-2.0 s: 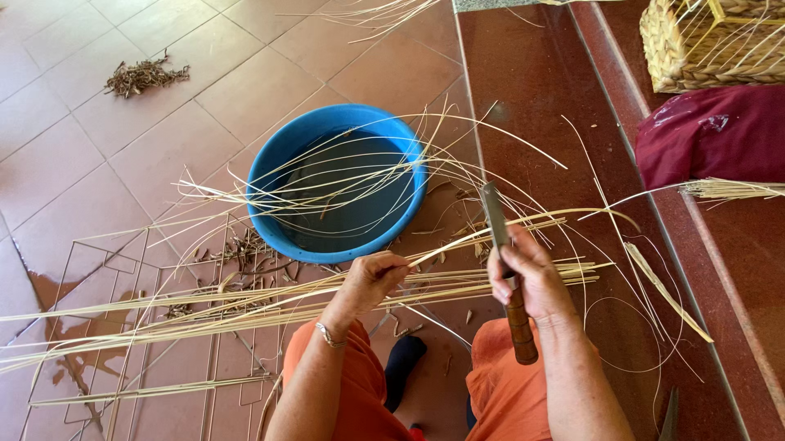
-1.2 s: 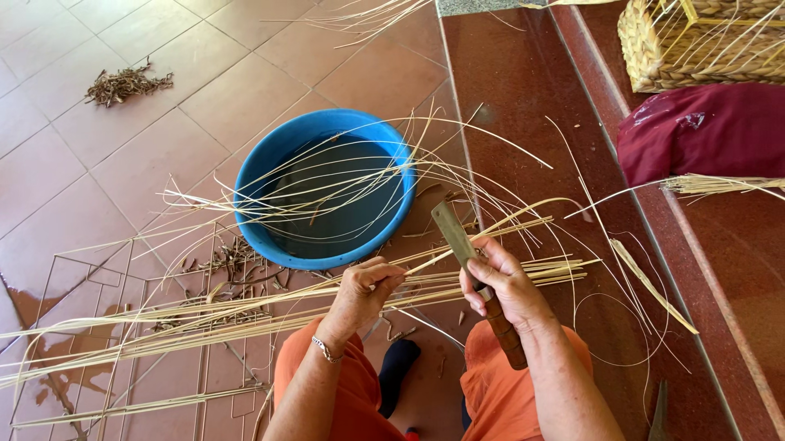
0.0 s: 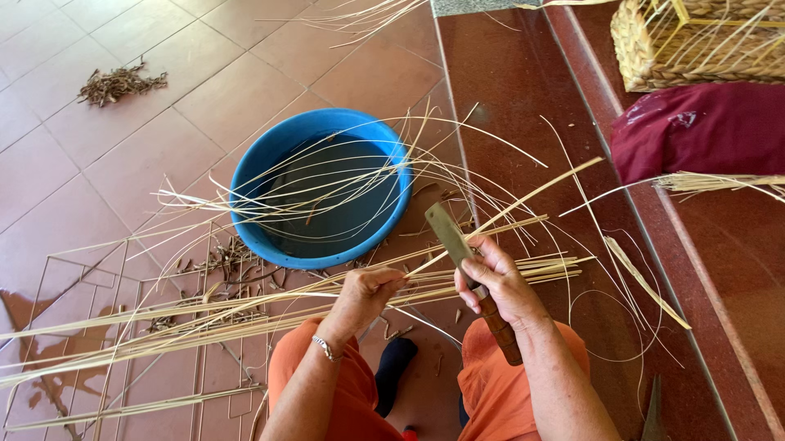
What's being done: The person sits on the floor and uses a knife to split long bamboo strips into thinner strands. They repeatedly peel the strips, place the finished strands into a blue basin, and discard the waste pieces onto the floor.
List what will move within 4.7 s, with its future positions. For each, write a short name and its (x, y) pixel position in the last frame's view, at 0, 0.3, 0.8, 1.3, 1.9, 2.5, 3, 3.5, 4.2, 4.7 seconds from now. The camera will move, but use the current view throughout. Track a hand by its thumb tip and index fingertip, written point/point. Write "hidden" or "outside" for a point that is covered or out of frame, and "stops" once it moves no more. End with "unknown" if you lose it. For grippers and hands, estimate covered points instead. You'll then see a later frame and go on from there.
wooden-handled knife: (473, 282) (474, 279) (465, 286) (493, 274) (474, 280) (477, 286) (485, 290) (574, 251) (487, 283) (475, 287)
long thin bamboo strip: (399, 279) (399, 279) (396, 284) (371, 275) (381, 280) (374, 271) (371, 266) (336, 271) (361, 275) (380, 285)
left hand: (403, 285)/(407, 278) (399, 290)/(404, 274) (409, 281)/(411, 275) (377, 276)/(378, 270) (403, 279)/(405, 276) (401, 268)/(402, 263) (400, 260)/(398, 258) (377, 253)/(375, 253) (393, 236)/(392, 238) (417, 261)/(422, 263)
right hand: (465, 261)/(457, 250) (465, 258)/(460, 249) (456, 263)/(449, 261) (489, 249)/(479, 243) (468, 260)/(459, 256) (471, 269)/(460, 232) (478, 269)/(466, 234) (589, 233)/(587, 208) (480, 254)/(471, 227) (470, 265)/(457, 243)

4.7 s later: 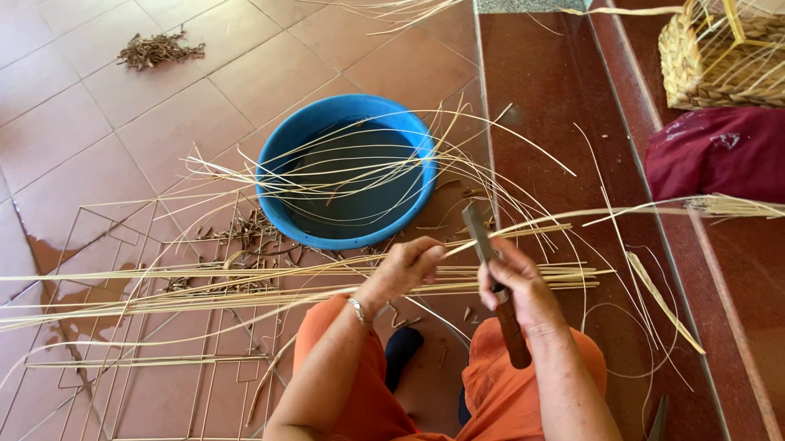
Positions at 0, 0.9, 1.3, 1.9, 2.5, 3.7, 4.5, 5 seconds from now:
wooden-handled knife: (495, 284) (494, 284) (468, 297) (463, 298) (501, 278) (474, 288) (508, 275) (535, 268)
long thin bamboo strip: (399, 272) (408, 268) (411, 272) (404, 273) (397, 275) (399, 271) (389, 269) (372, 268)
left hand: (439, 252)/(442, 255) (437, 267)/(438, 262) (446, 272)/(450, 262) (435, 269)/(436, 266) (424, 271)/(426, 273) (424, 270)/(426, 268) (404, 274)/(404, 273) (384, 274)/(385, 271)
right hand: (494, 262)/(481, 239) (486, 263)/(479, 250) (461, 276)/(452, 264) (453, 278)/(443, 267) (494, 254)/(490, 253) (463, 266)/(459, 256) (507, 251)/(502, 234) (541, 245)/(533, 218)

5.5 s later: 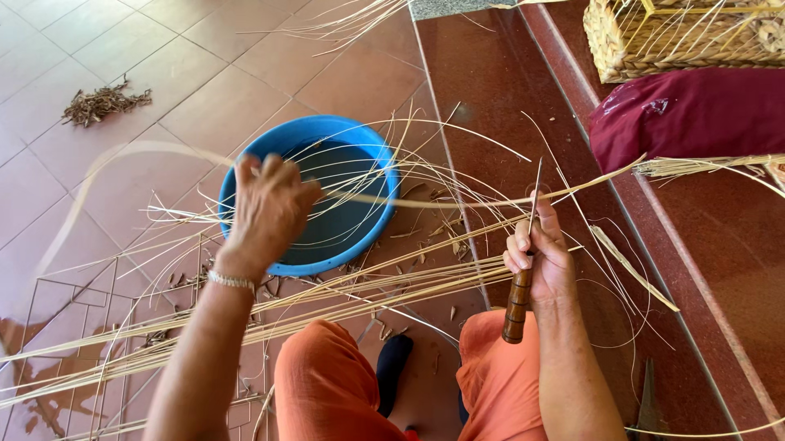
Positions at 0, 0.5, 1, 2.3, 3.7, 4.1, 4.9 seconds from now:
wooden-handled knife: (526, 255) (508, 200) (513, 162) outside outside outside outside
long thin bamboo strip: (331, 195) (376, 189) (320, 212) stops
long wider bamboo strip: (417, 320) (417, 320) (417, 320) (556, 396) (589, 265) (566, 265) (540, 264)
left hand: (310, 192)/(317, 195) (371, 195)/(373, 168) (473, 298)/(474, 287) outside outside/(681, 432) outside outside/(601, 405)
right hand: (541, 228)/(539, 195) (504, 173)/(501, 161) (520, 134)/(515, 140) outside outside outside outside

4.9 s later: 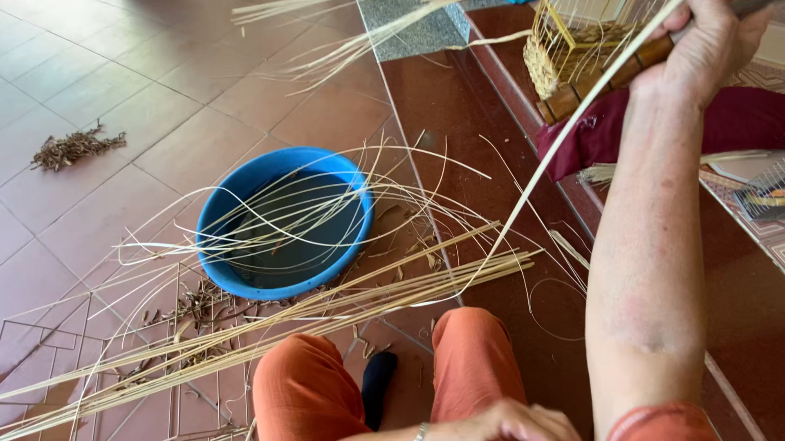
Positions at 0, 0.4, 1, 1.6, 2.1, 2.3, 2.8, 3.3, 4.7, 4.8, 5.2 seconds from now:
wooden-handled knife: (656, 51) (650, 20) (457, 194) (394, 269) (392, 259) (403, 249) (394, 256) (408, 252) (415, 246) (413, 248) (413, 261)
long wider bamboo strip: (485, 263) (440, 256) (283, 250) (304, 277) (284, 289) (269, 290) (266, 271) (286, 270) (284, 280) (291, 286) (286, 272)
left hand: (522, 427)/(537, 383) (452, 241)/(465, 242) (227, 273)/(219, 249) (346, 254)/(347, 253) (324, 275)/(325, 270) (297, 286)/(298, 281) (302, 280)/(295, 250) (320, 262)/(321, 258) (330, 235)/(336, 240) (347, 242)/(350, 246) (333, 238)/(329, 235)
right hand: outside outside (430, 174)/(447, 155) (377, 240)/(366, 229) (380, 236)/(370, 230) (393, 227)/(387, 224) (383, 236)/(377, 233) (400, 231)/(394, 228) (392, 244)/(397, 227) (389, 244)/(395, 229) (398, 237)/(386, 222)

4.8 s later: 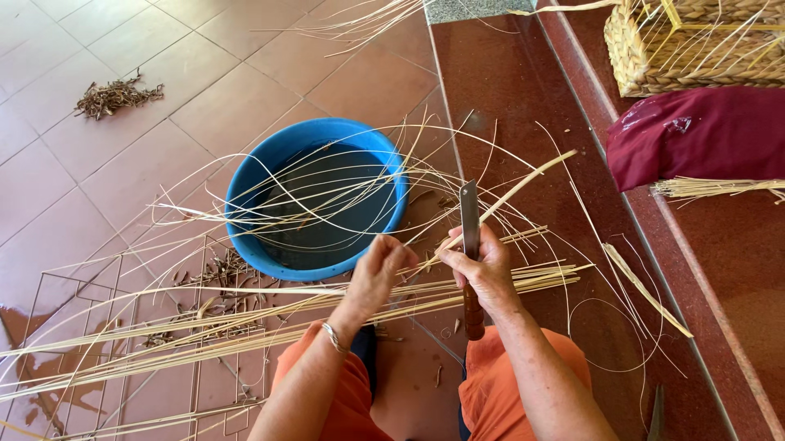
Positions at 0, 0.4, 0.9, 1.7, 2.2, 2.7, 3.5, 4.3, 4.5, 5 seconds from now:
wooden-handled knife: (471, 260) (470, 274) (467, 264) (461, 273) (458, 274) (499, 253) (533, 240) (551, 237) (567, 234) (507, 254)
long wider bamboo strip: (337, 289) (334, 273) (325, 280) (319, 281) (317, 282) (324, 287) (323, 287) (357, 285) (352, 287) (371, 282)
left hand: (398, 244)/(400, 248) (383, 238)/(379, 234) (377, 262)/(386, 254) (375, 261)/(382, 251) (376, 259)/(381, 253) (389, 285)/(398, 276) (369, 259)/(367, 258) (289, 214)/(273, 201) (334, 275)/(329, 267) (398, 275)/(399, 270)
right hand: (445, 253)/(453, 235) (458, 247)/(443, 226) (459, 251)/(442, 226) (453, 265)/(436, 229) (451, 267)/(437, 231) (493, 221)/(485, 196) (527, 210)/(522, 193) (533, 214)/(529, 221) (558, 207)/(551, 212) (485, 235)/(476, 231)

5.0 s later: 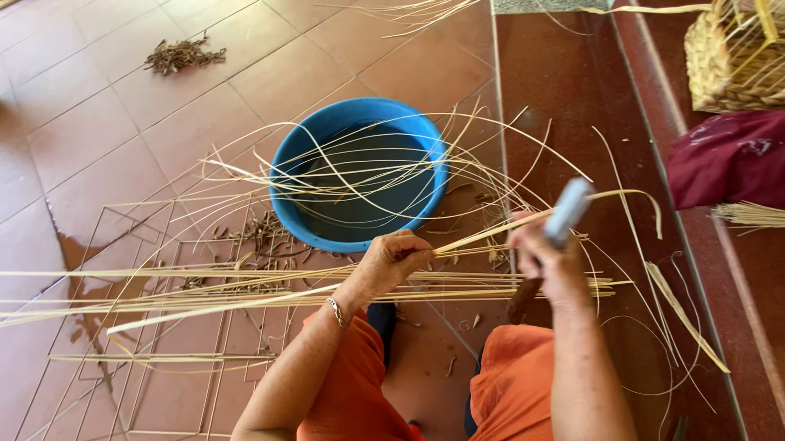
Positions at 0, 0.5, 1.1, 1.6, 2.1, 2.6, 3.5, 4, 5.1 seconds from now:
wooden-handled knife: (547, 251) (497, 256) (465, 274) (497, 268) (463, 279) (494, 267) (489, 320) (478, 308) (550, 247)
long wider bamboo strip: (405, 260) (431, 229) (378, 138) (409, 111) (505, 203) (483, 206) (453, 190) (452, 180) (482, 208)
left hand: (432, 257)/(434, 252) (439, 233)/(438, 230) (377, 133)/(380, 140) (415, 108)/(411, 106) (512, 188)/(502, 153) (435, 243)/(438, 238) (426, 236)/(433, 233) (425, 235)/(430, 230) (436, 255)/(438, 254)
right hand: (527, 228)/(517, 224) (471, 248)/(466, 253) (456, 283)/(465, 288) (465, 250)/(456, 239) (453, 250)/(450, 255) (487, 226)/(473, 220) (455, 265)/(447, 225) (453, 257)/(443, 224) (598, 210)/(562, 206)

